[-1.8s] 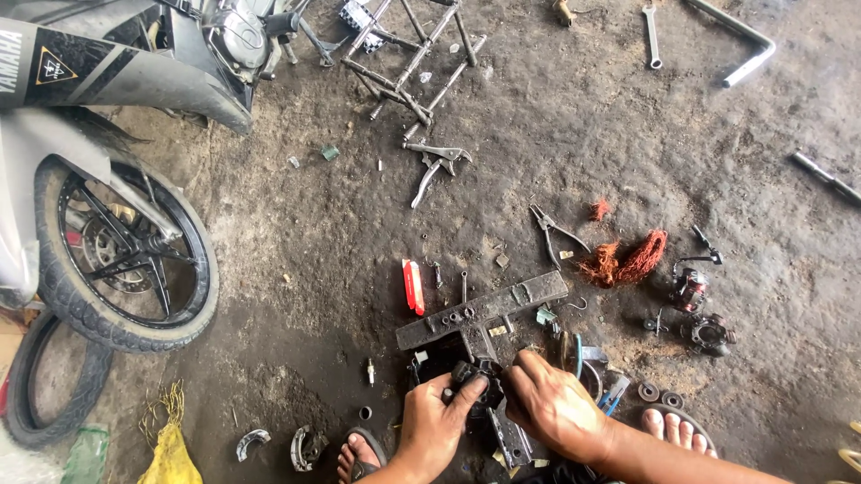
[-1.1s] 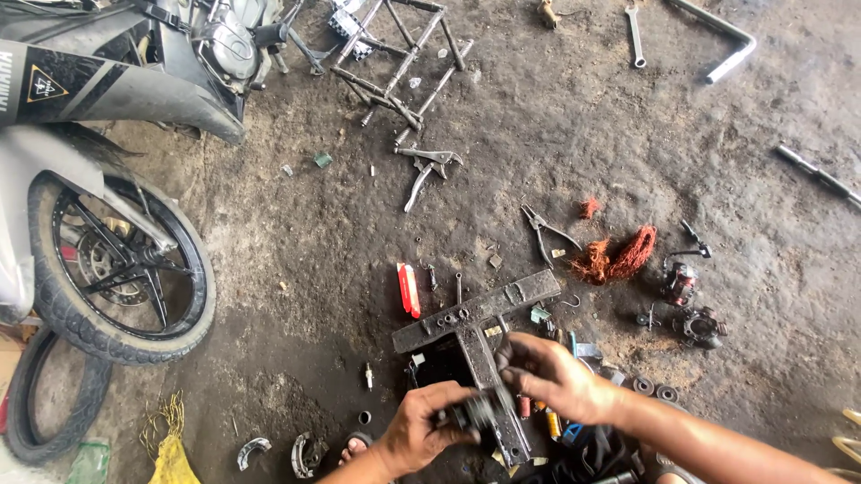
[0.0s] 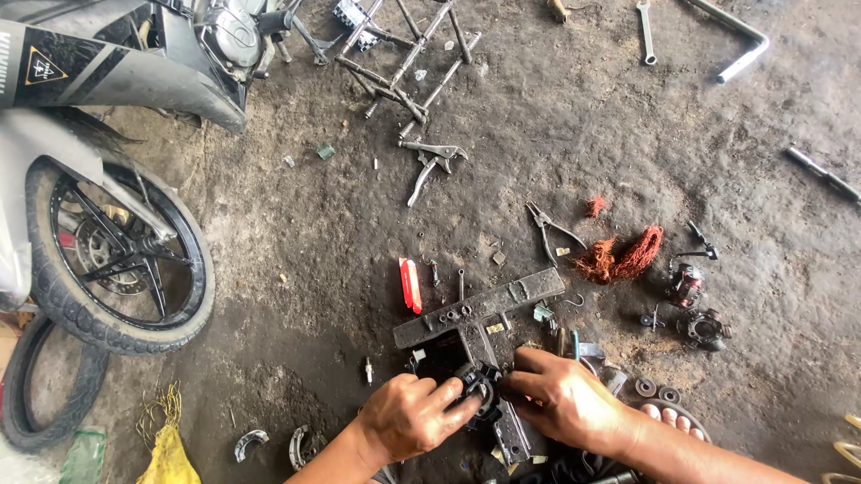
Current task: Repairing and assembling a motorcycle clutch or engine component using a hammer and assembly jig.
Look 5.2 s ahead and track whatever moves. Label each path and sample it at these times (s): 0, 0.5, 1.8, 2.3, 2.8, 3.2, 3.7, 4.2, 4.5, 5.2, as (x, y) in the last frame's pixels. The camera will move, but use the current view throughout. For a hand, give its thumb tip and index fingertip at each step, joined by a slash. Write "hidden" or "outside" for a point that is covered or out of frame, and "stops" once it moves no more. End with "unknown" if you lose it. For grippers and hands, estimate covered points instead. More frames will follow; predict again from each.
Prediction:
left hand: (466, 407)/(471, 399) (454, 417)/(472, 394) (453, 409)/(462, 384) (458, 413)/(474, 402) (462, 410)/(473, 393) (457, 418)/(468, 398) (462, 415)/(467, 397) (455, 420)/(470, 405) (459, 409)/(461, 389) (455, 412)/(459, 389)
right hand: (517, 409)/(505, 383) (516, 419)/(517, 392) (533, 406)/(529, 386) (526, 369)/(524, 370) (527, 393)/(510, 366) (533, 409)/(521, 396) (540, 356)/(528, 365) (525, 398)/(511, 371) (536, 435)/(525, 407) (543, 358)/(538, 347)

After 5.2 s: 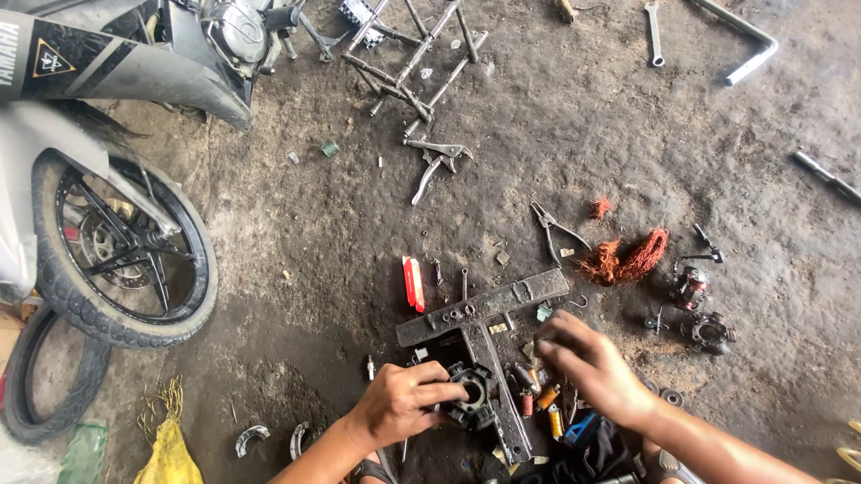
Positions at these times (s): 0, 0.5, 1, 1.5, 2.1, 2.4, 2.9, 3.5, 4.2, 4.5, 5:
black stator core: (470, 393) (451, 363) (471, 380) (466, 371) (466, 368) (470, 369) (470, 384) (479, 380) (483, 381) (478, 374) (390, 335)
left hand: (458, 412)/(463, 389) (443, 371)/(446, 371) (455, 369)/(461, 380) (454, 363)/(456, 372) (453, 365)/(460, 375) (472, 389)/(473, 376) (459, 376)/(467, 387) (466, 381)/(474, 388) (477, 395)/(486, 390) (463, 391)/(477, 384) (402, 343)/(380, 328)
right hand: (547, 360)/(542, 349) (550, 361)/(525, 354) (525, 350)/(514, 353) (532, 368)/(522, 375) (501, 375)/(495, 368) (508, 372)/(510, 377) (522, 341)/(523, 344) (502, 383)/(496, 355) (512, 385)/(503, 338) (526, 366)/(508, 337) (565, 335)/(561, 345)

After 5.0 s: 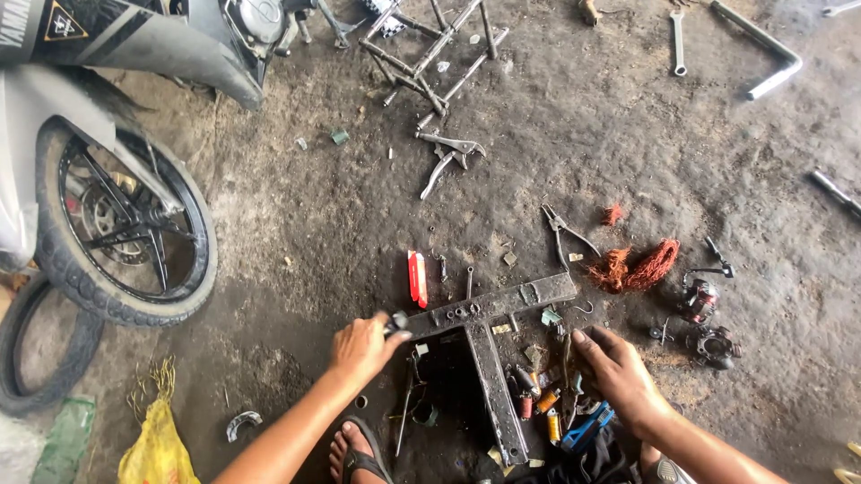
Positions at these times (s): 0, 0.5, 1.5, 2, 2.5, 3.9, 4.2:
black stator core: (396, 324) (383, 381) stops
left hand: (406, 333)/(385, 317) (544, 386)/(514, 335) (530, 302)/(531, 291) (552, 321)/(560, 299) (495, 329)/(498, 322) (480, 350)/(483, 347) (488, 353)/(490, 351)
right hand: (574, 335)/(568, 345) (556, 331)/(517, 345) (552, 308)/(553, 290) (565, 319)/(556, 296) (559, 369)/(546, 345) (596, 322)/(595, 320) (607, 265)/(625, 247)

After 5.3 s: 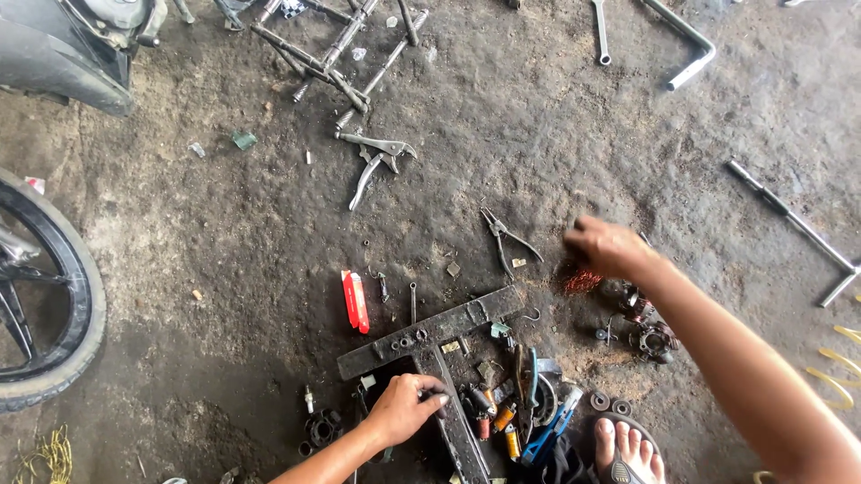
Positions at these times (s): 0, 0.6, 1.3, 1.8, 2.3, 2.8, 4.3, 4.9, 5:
long copper wire bundle: (583, 278) (590, 271) (509, 366) (478, 385) (459, 386) (454, 389) (588, 346) (596, 343) (597, 341)
tangled copper wire clump: (572, 255) (579, 238) hidden hidden hidden hidden hidden hidden hidden
left hand: (444, 400)/(448, 397) (457, 395)/(459, 387) (521, 370)/(496, 334) (470, 363)/(480, 344) (450, 365)/(454, 348) (449, 372)/(452, 353) (644, 409)/(609, 355) (612, 368)/(584, 368) (587, 346)/(566, 353)
right hand: (572, 252)/(574, 241) (577, 267)/(572, 241) (537, 311)/(500, 321) (559, 290)/(551, 326) (563, 290)/(564, 293) (614, 295)/(603, 331) (629, 329)/(570, 340) (576, 331)/(553, 345) (573, 324)/(541, 337)

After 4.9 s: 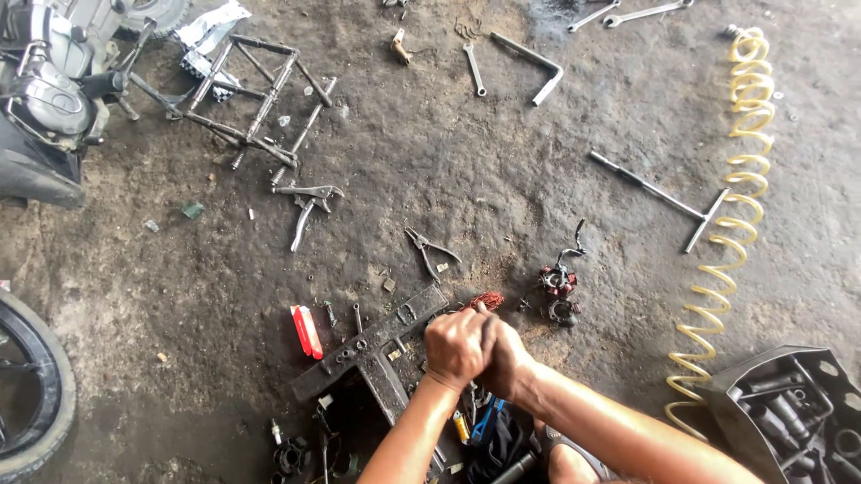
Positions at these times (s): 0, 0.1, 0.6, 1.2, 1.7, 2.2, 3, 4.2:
long copper wire bundle: (484, 302) (489, 303) (492, 307) (473, 317) (475, 320) (505, 297) stops
small dark metal cylinder part: (414, 398) (414, 398) (414, 398) (414, 398) (436, 401) (435, 386) (407, 368) (367, 336)
left hand: (497, 318)/(483, 327) (480, 308)/(471, 321) (459, 295)/(454, 308) (438, 354)/(438, 354) (425, 400)/(431, 396) (432, 398)/(427, 393) (420, 374)/(407, 356) (364, 343)/(358, 328)
right hand: (483, 305)/(466, 321) (477, 299)/(454, 316) (463, 291)/(446, 309) (519, 247)/(518, 275) (493, 320)/(477, 302) (477, 353)/(471, 333) (438, 372)/(426, 347) (405, 344)/(387, 316)

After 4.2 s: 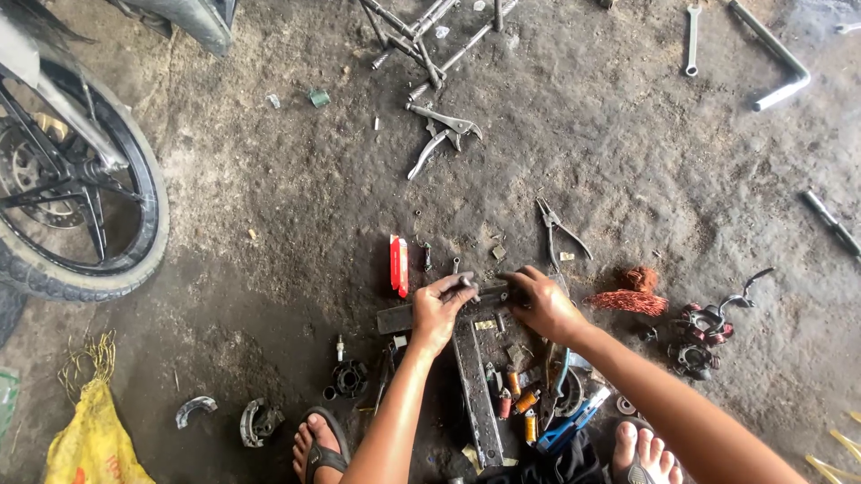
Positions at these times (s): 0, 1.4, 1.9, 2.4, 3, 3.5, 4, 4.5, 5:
steel hammer: hidden (547, 482) (552, 319) (537, 308) (535, 307) (525, 311) (534, 310) (529, 312) (523, 312)
left hand: (473, 293)/(470, 276) (493, 297)/(489, 282) (490, 294)/(487, 278) (493, 295)/(486, 283) (486, 296)/(483, 282) stops
right hand: (512, 310)/(503, 275) outside (557, 355)/(567, 339) (538, 340)/(554, 334) (536, 336)/(555, 334) (534, 340)/(549, 333) (539, 341)/(555, 335) stops

